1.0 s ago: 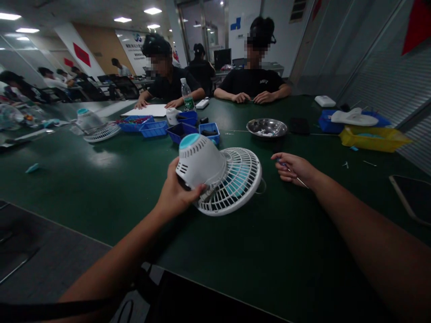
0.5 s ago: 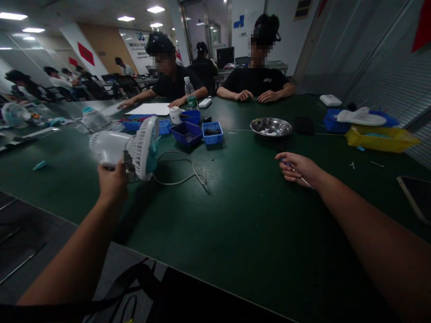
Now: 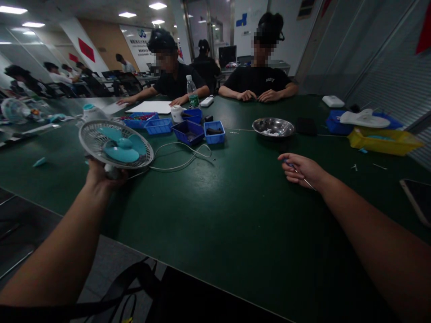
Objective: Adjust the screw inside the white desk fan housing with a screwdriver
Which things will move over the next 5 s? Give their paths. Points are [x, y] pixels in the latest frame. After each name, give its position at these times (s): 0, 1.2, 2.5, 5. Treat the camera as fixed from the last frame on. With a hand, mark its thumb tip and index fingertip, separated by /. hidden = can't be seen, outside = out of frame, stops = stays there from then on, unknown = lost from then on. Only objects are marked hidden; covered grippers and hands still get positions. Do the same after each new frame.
white desk fan with teal blades: [116, 148] [136, 143] [250, 190] [250, 190]
left hand: [88, 148]/[115, 156] [125, 149]/[128, 155] [156, 158]/[157, 157] [150, 155]/[145, 151]

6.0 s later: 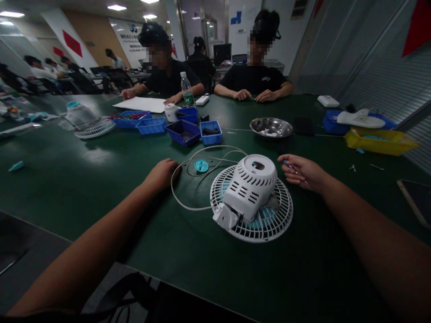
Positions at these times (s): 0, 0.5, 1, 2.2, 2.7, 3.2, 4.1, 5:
screwdriver with clear purple handle: [296, 171] [294, 171] hidden [348, 131] [310, 101] [299, 111] [303, 111] [298, 114]
left hand: [181, 169]/[182, 171] [182, 165]/[183, 167] [181, 136]/[186, 138] [283, 151]/[281, 152] [266, 169]/[268, 154] [267, 170]/[268, 155] [267, 170]/[272, 154] [265, 169]/[272, 159]

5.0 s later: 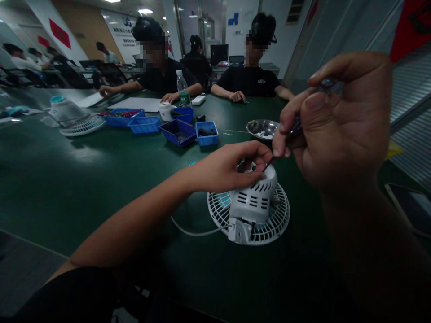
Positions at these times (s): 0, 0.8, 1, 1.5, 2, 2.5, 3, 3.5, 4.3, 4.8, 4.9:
screwdriver with clear purple handle: [298, 125] [279, 142] [278, 147] [274, 143] [280, 131] [284, 131] [284, 133] [277, 130] [282, 136] [285, 133] [285, 133]
left hand: [262, 177]/[269, 167] [256, 201]/[271, 164] [256, 207]/[271, 164] [262, 198]/[275, 164] [263, 189]/[273, 168] stops
right hand: [302, 90]/[309, 101] [275, 124]/[274, 128] [285, 131]/[274, 139] [280, 129]/[267, 130] [278, 127]/[267, 115] [272, 127]/[266, 91] [272, 124]/[264, 108] [265, 127]/[261, 109] [284, 125]/[266, 111] [277, 124]/[262, 105] [271, 124]/[262, 110]

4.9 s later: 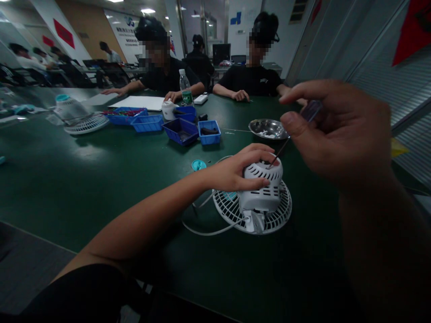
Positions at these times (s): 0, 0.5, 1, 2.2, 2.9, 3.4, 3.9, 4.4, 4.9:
right hand: [282, 119]/[273, 105] [287, 123]/[275, 102] [291, 115]/[280, 105] [275, 130]/[269, 97] [295, 119]/[278, 111] [287, 119]/[276, 100] [286, 117]/[279, 101] [283, 124]/[275, 98] [282, 126]/[274, 99]

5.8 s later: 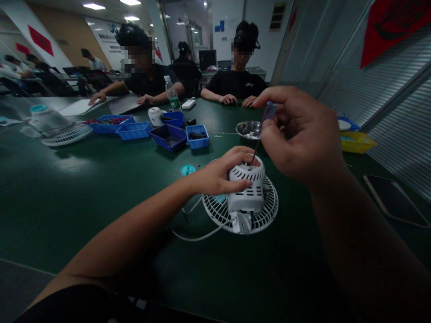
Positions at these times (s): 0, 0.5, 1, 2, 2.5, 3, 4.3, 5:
screwdriver with clear purple handle: [264, 127] [270, 132] [269, 132] [263, 127] [264, 130] [266, 137] [270, 137] [270, 137]
left hand: [253, 188]/[258, 167] [253, 187]/[260, 167] [252, 189]/[259, 167] [252, 187]/[258, 167] [257, 168]/[262, 171] [255, 171]/[255, 176] [257, 170]/[259, 176] [253, 166]/[261, 171]
right hand: [258, 124]/[247, 108] [261, 123]/[255, 114] [260, 122]/[249, 108] [255, 128]/[247, 109] [256, 129]/[245, 111] [260, 121]/[252, 121] [264, 126]/[252, 122] [255, 128]/[250, 125]

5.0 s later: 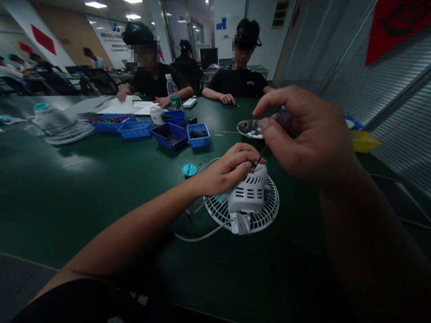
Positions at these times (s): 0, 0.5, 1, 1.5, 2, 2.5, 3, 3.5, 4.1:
screwdriver with clear purple handle: [272, 135] [272, 131] [267, 130] [269, 131] [270, 131] [272, 129] [274, 133] [276, 132] [266, 127]
left hand: [254, 165]/[262, 170] [251, 164]/[260, 169] [250, 163]/[259, 170] [250, 164]/[259, 170] [251, 164]/[262, 169] [246, 160]/[253, 162] [197, 164]/[199, 160] [190, 174]/[195, 167] [189, 176]/[196, 166]
right hand: [257, 125]/[251, 122] [265, 121]/[259, 106] [257, 126]/[254, 117] [253, 130]/[250, 119] [252, 129]/[248, 113] [253, 133]/[250, 117] [262, 137]/[252, 120] [262, 129]/[257, 122] [254, 137]/[246, 107]

